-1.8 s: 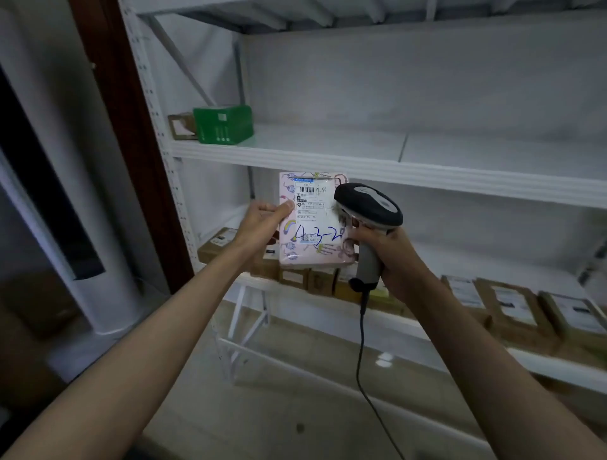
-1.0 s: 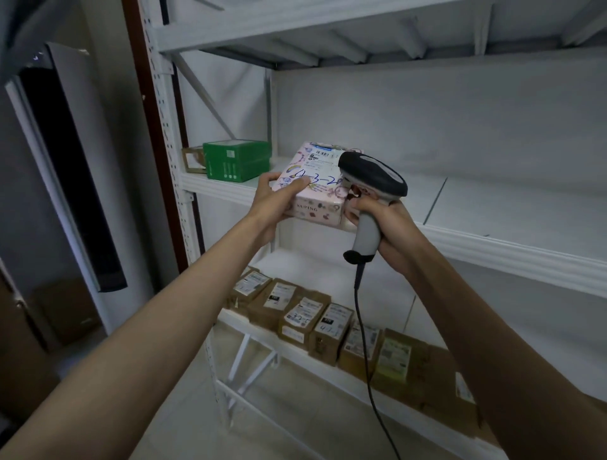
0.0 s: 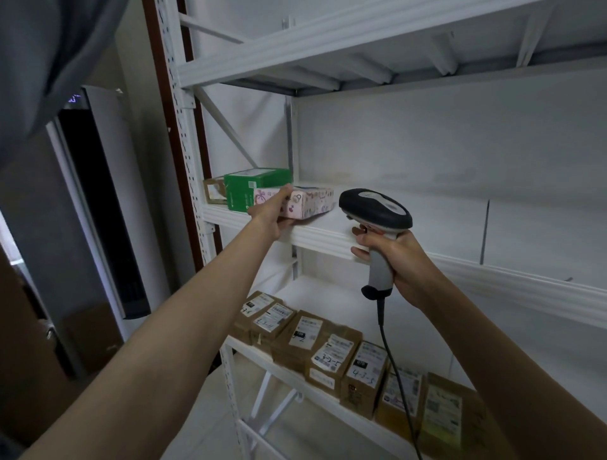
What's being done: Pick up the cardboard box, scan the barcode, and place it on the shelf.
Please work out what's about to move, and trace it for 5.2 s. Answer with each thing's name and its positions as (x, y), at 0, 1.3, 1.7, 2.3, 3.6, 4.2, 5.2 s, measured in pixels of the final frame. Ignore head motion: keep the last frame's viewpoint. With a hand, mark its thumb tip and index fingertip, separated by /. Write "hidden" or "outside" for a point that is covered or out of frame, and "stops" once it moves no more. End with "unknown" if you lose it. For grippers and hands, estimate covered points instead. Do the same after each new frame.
barcode scanner: (377, 222) (379, 236) (392, 249) (474, 370) hidden hidden hidden
pink patterned box: (296, 201) (292, 200) (285, 202) (286, 214) stops
left hand: (298, 187)/(276, 202) (291, 213)/(301, 190) (305, 217)/(307, 189) (419, 317)/(425, 305) unknown
right hand: (356, 240)/(358, 220) (352, 253)/(357, 231) (369, 268)/(372, 246) (445, 388)/(448, 364) unknown

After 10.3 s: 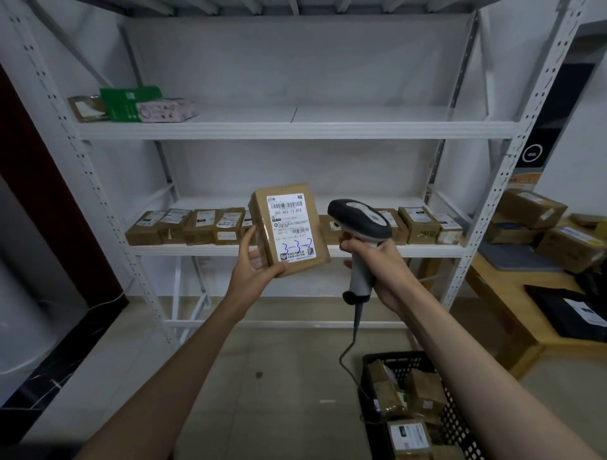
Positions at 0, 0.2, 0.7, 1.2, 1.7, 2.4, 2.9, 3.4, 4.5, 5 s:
barcode scanner: (360, 230) (336, 215) (303, 172) (279, 123) (249, 87) (233, 98) (230, 101) (264, 117) (531, 457) outside
thick brown cardboard box: (289, 230) (277, 212) (253, 165) (240, 110) (220, 89) (214, 92) (211, 96) (210, 94) hidden hidden
left hand: (287, 262)/(257, 226) (268, 240)/(244, 216) (242, 185)/(229, 187) (230, 129)/(215, 130) (203, 87)/(196, 94) (224, 114)/(199, 88) (218, 121)/(195, 86) (246, 134)/(235, 118) (446, 406)/(457, 388) outside
right hand: (343, 246)/(344, 232) (319, 229)/(320, 213) (286, 181)/(287, 166) (268, 135)/(268, 118) (240, 98)/(235, 91) (224, 106)/(220, 102) (223, 111)/(220, 105) (254, 125)/(255, 119) (500, 451)/(520, 446) outside

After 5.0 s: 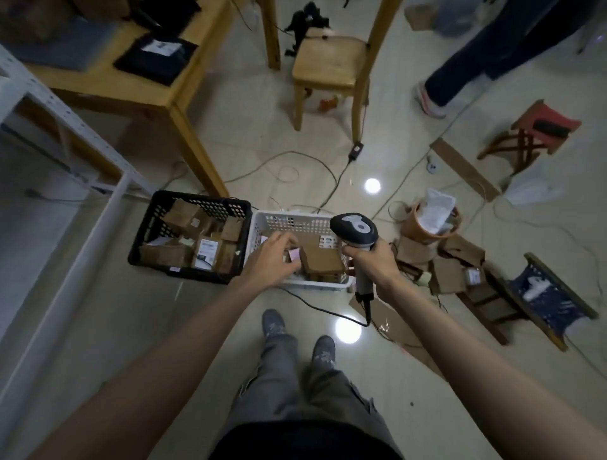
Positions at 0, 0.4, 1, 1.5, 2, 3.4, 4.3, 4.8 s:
barcode scanner: (357, 238) (367, 236) (353, 245) (345, 261) (344, 261) (269, 174) (119, 234) (32, 310)
flat brown cardboard box: (322, 259) (322, 259) (322, 259) (322, 257) (318, 256) (241, 177) (45, 295) outside
left hand: (298, 257)/(296, 244) (322, 257)/(319, 247) (324, 260)/(322, 255) (318, 273)/(313, 249) (320, 274)/(307, 253) (263, 203)/(253, 200) (99, 339)/(57, 347) (51, 384)/outside
right hand: (344, 251)/(352, 236) (357, 243)/(362, 238) (344, 248)/(349, 246) (338, 262)/(340, 263) (337, 265)/(341, 263) (265, 192)/(258, 180) (134, 261)/(108, 251) (54, 336)/(22, 332)

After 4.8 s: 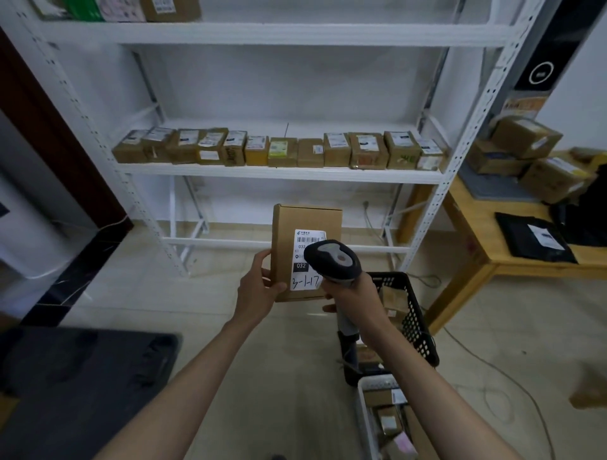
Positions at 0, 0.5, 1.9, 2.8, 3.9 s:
barcode scanner: (335, 269) (319, 254) (274, 30) outside (243, 4)
flat brown cardboard box: (304, 252) (281, 241) (228, 19) outside outside
left hand: (286, 284)/(274, 250) (265, 272)/(249, 241) (205, 50)/(193, 37) outside (213, 15)/(207, 3)
right hand: (322, 284)/(323, 271) (302, 267)/(301, 257) (262, 42)/(266, 28) outside (236, 17)/(233, 7)

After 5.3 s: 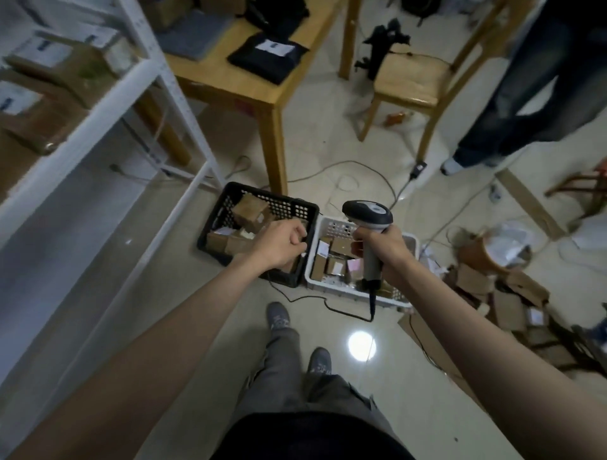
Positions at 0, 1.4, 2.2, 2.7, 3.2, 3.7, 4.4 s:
barcode scanner: (369, 222) (388, 269) (383, 282) (384, 267) (379, 225) (337, 174) (286, 210)
small box with pink label: (355, 269) (355, 269) (357, 266) (351, 256) (337, 227) (304, 192) (243, 245)
left hand: (305, 244)/(305, 238) (359, 270)/(356, 272) (368, 272)/(344, 270) (356, 263)/(334, 258) (340, 239)/(320, 230) (319, 212)/(285, 198) (238, 272)/(206, 289)
right hand: (357, 237)/(357, 231) (380, 271)/(381, 270) (376, 284)/(376, 284) (376, 269)/(376, 267) (369, 230)/(368, 229) (328, 181)/(327, 180) (284, 238)/(271, 225)

